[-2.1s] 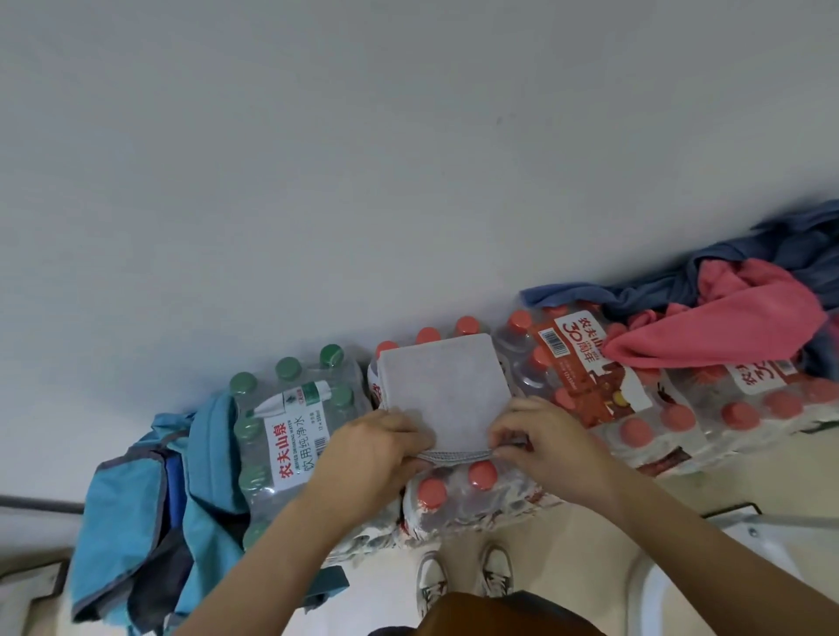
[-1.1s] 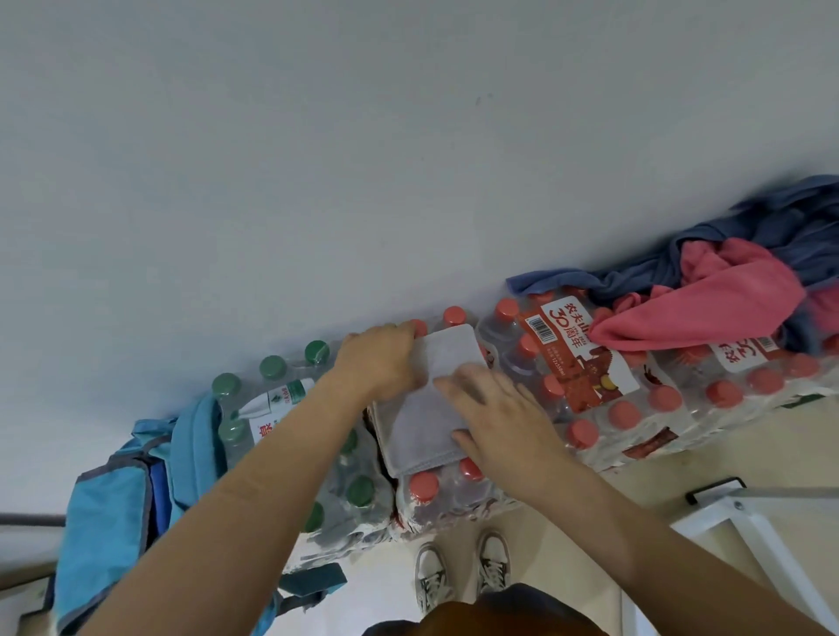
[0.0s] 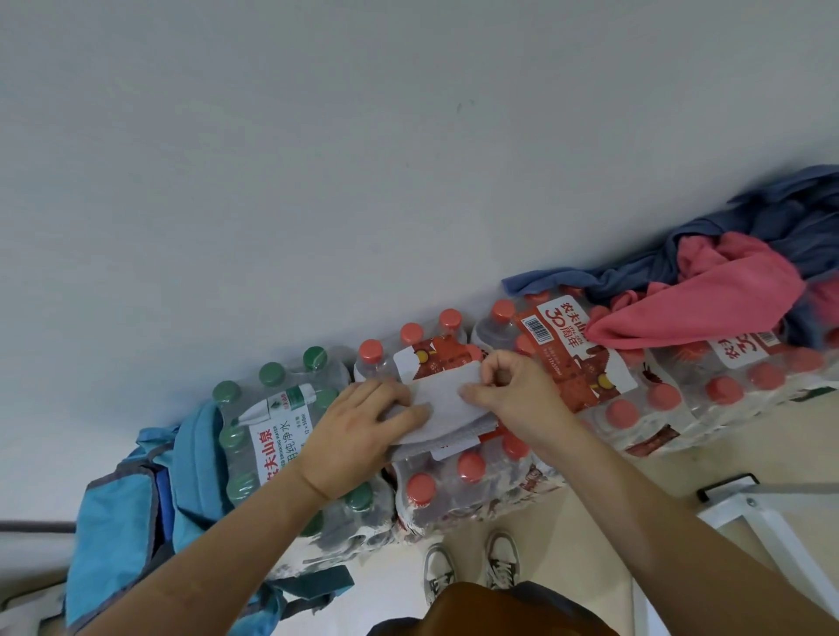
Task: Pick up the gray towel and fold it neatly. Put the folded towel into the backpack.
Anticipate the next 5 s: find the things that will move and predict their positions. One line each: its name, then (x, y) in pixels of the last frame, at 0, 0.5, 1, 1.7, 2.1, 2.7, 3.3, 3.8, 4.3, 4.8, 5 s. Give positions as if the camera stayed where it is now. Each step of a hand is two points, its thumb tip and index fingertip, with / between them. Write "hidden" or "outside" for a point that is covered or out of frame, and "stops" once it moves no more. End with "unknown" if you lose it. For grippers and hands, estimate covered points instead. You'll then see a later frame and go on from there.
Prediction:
gray towel: (443, 407) (438, 413) (437, 415) (419, 385) (502, 482) outside outside (86, 540) (166, 511) (168, 509) (180, 504)
turquoise backpack: (151, 518) (151, 518) (151, 518) (151, 518) (151, 518) (151, 518) (151, 518) (155, 565) (164, 544) (144, 556) (155, 551)
left hand: (407, 427)/(421, 402) (387, 439)/(408, 433) (426, 435)/(412, 383) (424, 451)/(408, 399) (460, 471)/(466, 431) outside outside (83, 570)/(101, 506) (170, 547)/(166, 482) (190, 538)/(177, 468) (215, 551)/(188, 465)
right hand: (461, 391)/(485, 385) (469, 418)/(473, 395) (458, 428)/(469, 428) (416, 434)/(419, 368) (518, 503)/(495, 499) outside outside (125, 552)/(97, 489) (198, 482)/(166, 442) (154, 568)/(131, 571) (173, 567)/(190, 562)

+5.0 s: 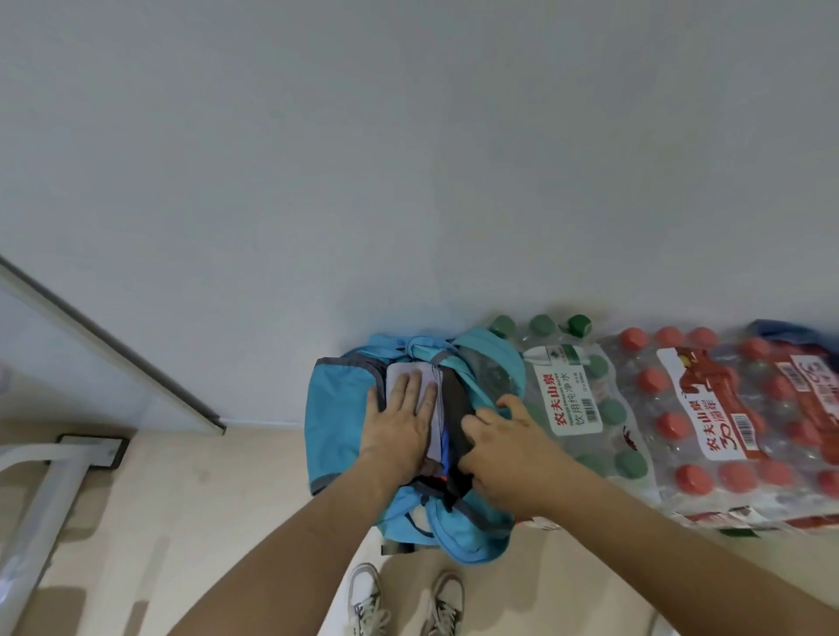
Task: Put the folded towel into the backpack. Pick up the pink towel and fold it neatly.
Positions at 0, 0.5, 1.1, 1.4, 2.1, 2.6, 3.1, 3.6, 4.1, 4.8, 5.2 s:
turquoise backpack: (417, 443) (467, 434) stops
blue towel: (797, 336) (797, 336) (797, 336) (797, 336) (797, 336) (797, 336) outside outside stops
left hand: (441, 463)/(430, 378) (416, 387)/(448, 388) outside outside outside outside outside outside outside outside outside
right hand: (467, 464)/(461, 466) (485, 456)/(464, 440) outside outside outside outside outside outside outside outside outside

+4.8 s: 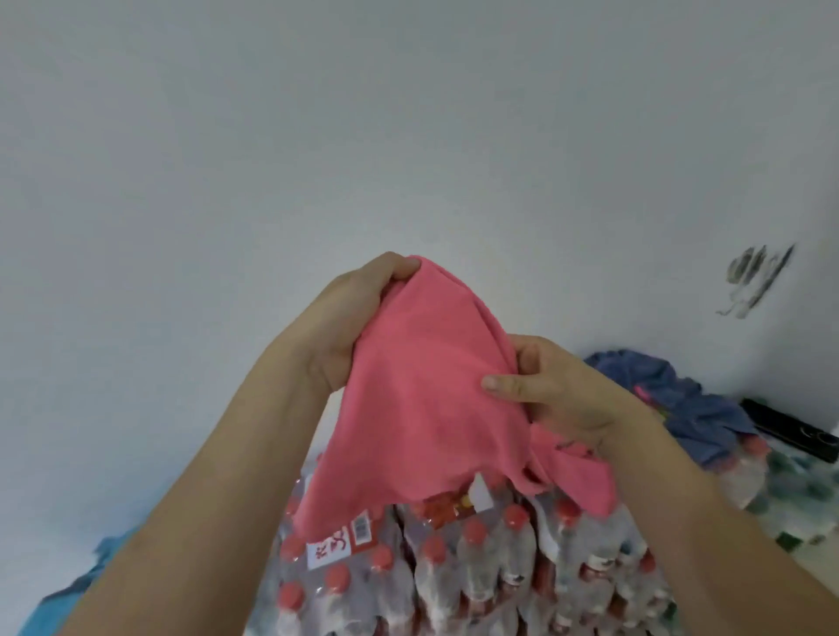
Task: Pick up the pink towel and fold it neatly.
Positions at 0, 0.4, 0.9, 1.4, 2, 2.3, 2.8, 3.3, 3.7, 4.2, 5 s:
pink towel: (426, 400) (284, 548) (338, 543) (341, 521) (295, 534) (253, 548) (279, 542) (285, 539) (307, 533) (338, 519) (337, 506)
crumpled pink towel: (530, 431) (530, 431) (530, 431) (530, 431) (530, 431) (530, 431) (530, 431) (530, 431) (530, 431) (544, 416) (551, 419)
left hand: (423, 261)/(439, 289) (118, 452)/(174, 434) (159, 513)/(166, 508) (180, 483)/(170, 488) (157, 600)/(155, 624) (99, 624)/(109, 623) (140, 611)/(154, 572) (223, 544)/(243, 529) (420, 449)/(433, 443) (435, 459)/(432, 463) (455, 465)/(456, 467)
right hand: (474, 392)/(454, 365) (432, 481)/(421, 460) (432, 425)/(427, 423) (402, 431)/(399, 426) (202, 482)/(212, 476) (162, 489)/(169, 485) (165, 524)/(142, 488) (403, 473)/(400, 450) (499, 463)/(515, 429) (550, 428)/(550, 426) (461, 448)/(462, 456)

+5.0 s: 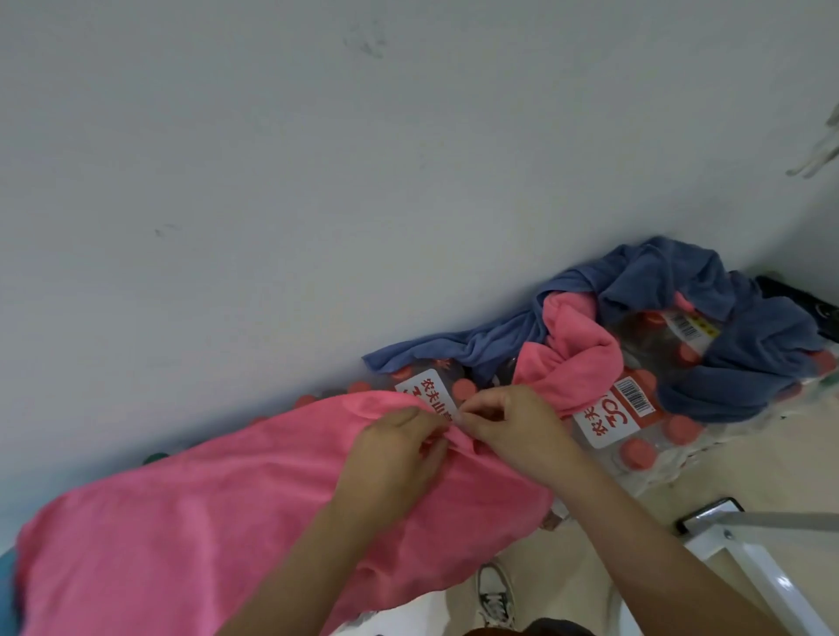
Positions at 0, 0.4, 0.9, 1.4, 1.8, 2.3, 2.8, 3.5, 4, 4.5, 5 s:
pink towel: (282, 518) (281, 519) (297, 501) (319, 490) (319, 490) (309, 516) (259, 521) (240, 545) (209, 577) (202, 561) (223, 558)
left hand: (444, 441)/(444, 437) (390, 410)/(404, 357) (368, 385)/(378, 361) (435, 397)/(428, 360) (504, 505)/(506, 460) (550, 557)/(549, 511) (459, 494)/(483, 481) (176, 620)/(199, 582) outside outside (29, 521)/(37, 523)
right hand: (451, 415)/(452, 424) (475, 409)/(448, 398) (470, 336)/(461, 329) (563, 423)/(549, 413) (545, 523)/(532, 524) (551, 527)/(545, 518) (524, 442)/(485, 404) (327, 368)/(309, 368) (38, 462)/(28, 470) (50, 508)/(65, 501) (50, 511)/(41, 508)

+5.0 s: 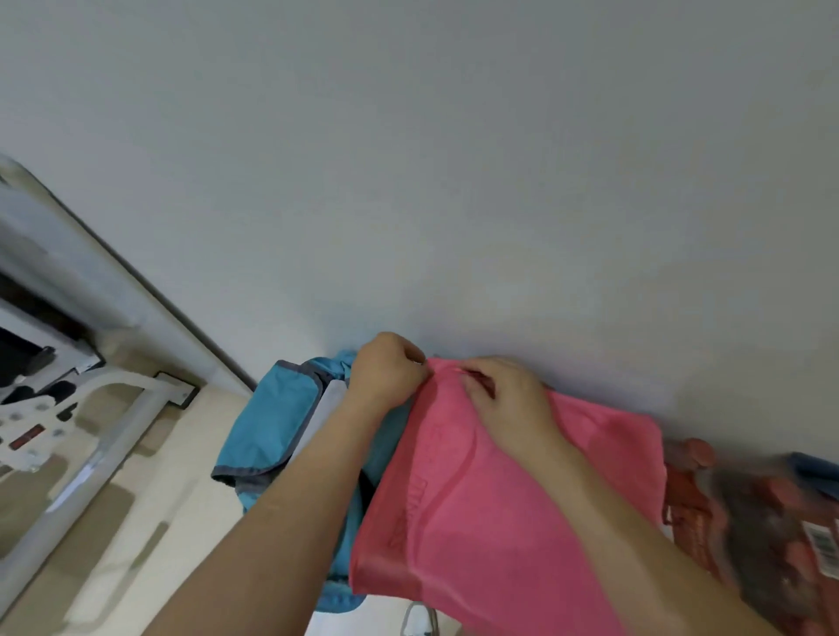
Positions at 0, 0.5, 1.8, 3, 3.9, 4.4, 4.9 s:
pink towel: (511, 505) (505, 501) (501, 506) (724, 622) (518, 507) (506, 499) (524, 529)
left hand: (428, 364)/(423, 366) (439, 355)/(442, 354) (404, 356)/(413, 343) outside outside/(398, 606) (350, 584)/(363, 587) outside
right hand: (465, 376)/(454, 366) (461, 363)/(452, 355) (645, 453)/(665, 447) (691, 391)/(676, 362) outside/(440, 532) outside outside

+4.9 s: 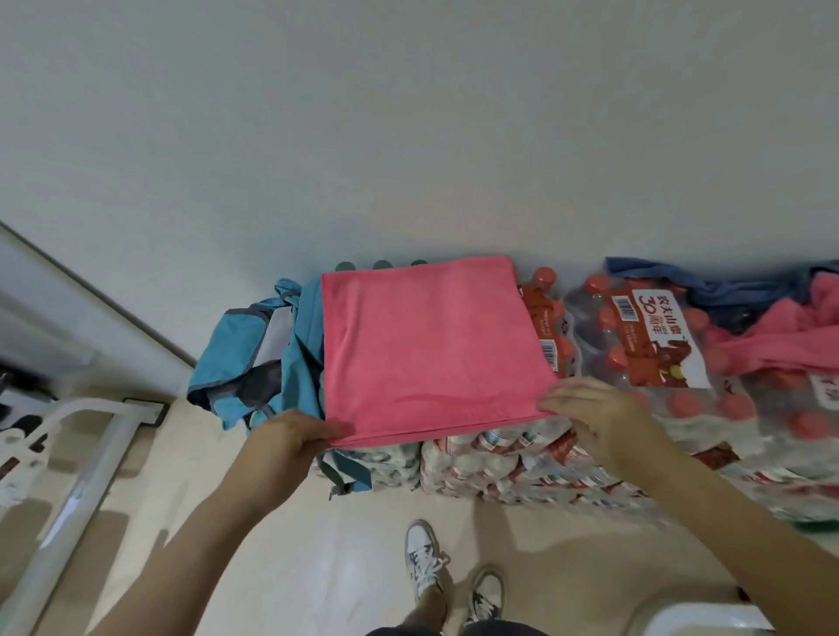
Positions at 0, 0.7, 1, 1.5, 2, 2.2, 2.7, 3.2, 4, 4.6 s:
pink towel: (430, 351) (442, 334) (425, 320) (423, 320) (430, 324) (430, 324) (432, 233) (451, 320) (441, 316) (454, 322)
left hand: (332, 438)/(353, 428) (327, 339)/(339, 350) (327, 297)/(331, 306) (322, 290)/(326, 298) (327, 293)/(329, 310) (332, 298)/(328, 316) (319, 250)/(328, 229) (330, 365)/(353, 354) (367, 278)/(363, 289) (391, 292)/(375, 276)
right hand: (569, 412)/(542, 402) (551, 292)/(545, 281) (511, 251)/(509, 253) (501, 258)/(506, 265) (497, 263)/(497, 268) (507, 270)/(498, 267) (540, 227)/(541, 204) (545, 378)/(540, 362) (483, 303)/(496, 285) (475, 309)/(489, 282)

